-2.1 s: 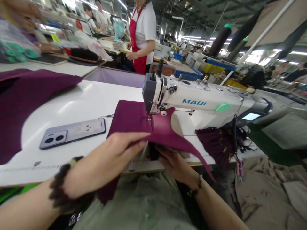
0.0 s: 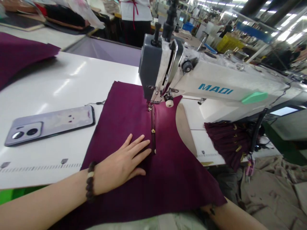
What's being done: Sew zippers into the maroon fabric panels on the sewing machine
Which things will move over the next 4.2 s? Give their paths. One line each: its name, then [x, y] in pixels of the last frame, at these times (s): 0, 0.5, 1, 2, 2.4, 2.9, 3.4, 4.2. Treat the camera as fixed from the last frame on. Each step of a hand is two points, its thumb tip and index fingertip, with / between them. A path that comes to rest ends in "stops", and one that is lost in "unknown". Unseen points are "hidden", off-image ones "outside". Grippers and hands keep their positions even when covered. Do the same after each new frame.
maroon fabric panel with zipper: [149, 153] [149, 154] [148, 153] [146, 145] [147, 143] [147, 144] [147, 139] [145, 131]
left hand: [144, 170]/[151, 151] [148, 169]/[153, 154] [149, 172]/[153, 157] [149, 170]/[153, 156] [148, 163]/[152, 150] [149, 160]/[152, 148] [148, 159]/[152, 148] [147, 140]/[152, 132]

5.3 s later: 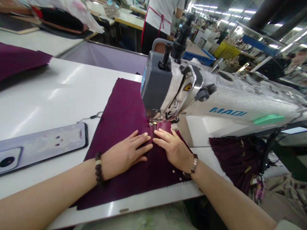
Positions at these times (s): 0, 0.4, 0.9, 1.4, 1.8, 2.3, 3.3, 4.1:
maroon fabric panel with zipper: [144, 144] [144, 143] [143, 143] [145, 142] [144, 142] [144, 142] [145, 142] [142, 132]
left hand: [147, 156]/[152, 147] [149, 161]/[153, 147] [150, 164]/[153, 147] [148, 163]/[153, 147] [149, 164]/[153, 148] [149, 164]/[153, 145] [149, 164]/[153, 146] [149, 154]/[152, 139]
right hand: [163, 144]/[152, 141] [163, 142]/[152, 139] [162, 138]/[152, 137] [164, 143]/[153, 136] [164, 144]/[152, 138] [165, 144]/[153, 143] [160, 150]/[152, 143] [160, 141]/[154, 132]

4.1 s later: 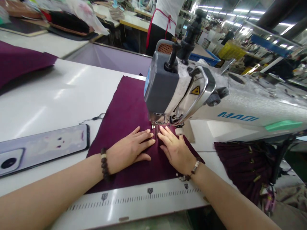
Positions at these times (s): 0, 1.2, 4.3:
maroon fabric panel with zipper: [144, 134] [144, 123] [190, 134]
beige lining fabric piece: [189, 133] hidden [182, 175]
left hand: [151, 158]/[155, 142] [151, 142]/[155, 132] [155, 128]/[159, 128]
right hand: [163, 145]/[157, 135] [161, 133]/[158, 125] [180, 177]/[171, 164]

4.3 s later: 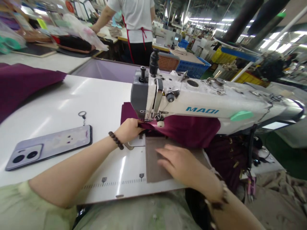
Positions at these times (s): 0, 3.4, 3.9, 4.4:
maroon fabric panel with zipper: [175, 129] [183, 136] [174, 130] [169, 132]
left hand: [146, 126]/[150, 126] [148, 133]/[145, 135] [147, 130]/[144, 133] [147, 141]/[143, 133]

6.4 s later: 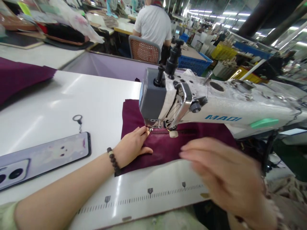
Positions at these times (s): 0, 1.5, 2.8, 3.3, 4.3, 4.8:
maroon fabric panel with zipper: [173, 139] [176, 139] [178, 138] [179, 138] [159, 173] [157, 170]
left hand: [152, 151]/[149, 134] [152, 149]/[150, 133] [151, 146]/[150, 130] [151, 145]/[150, 130] [149, 158]/[152, 142] [150, 157]/[152, 141]
right hand: [179, 159]/[170, 155] [158, 142]/[154, 132] [157, 140]/[154, 130] [157, 141]/[154, 130] [162, 153]/[154, 141] [161, 152]/[154, 141]

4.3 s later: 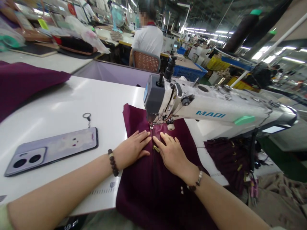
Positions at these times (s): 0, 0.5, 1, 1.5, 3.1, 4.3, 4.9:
maroon fabric panel with zipper: [158, 166] [156, 164] [157, 168] [162, 175] [176, 161] [159, 183] [157, 177]
left hand: [149, 153]/[152, 139] [150, 152]/[152, 139] [146, 156]/[151, 144] [126, 200]/[147, 191] [165, 204]/[169, 197] [145, 156]/[145, 149] [152, 181]/[152, 156]
right hand: [161, 148]/[154, 138] [160, 148]/[154, 138] [165, 149]/[151, 143] outside/[154, 191] [191, 190]/[172, 179] outside/[153, 201] [160, 180]/[155, 164]

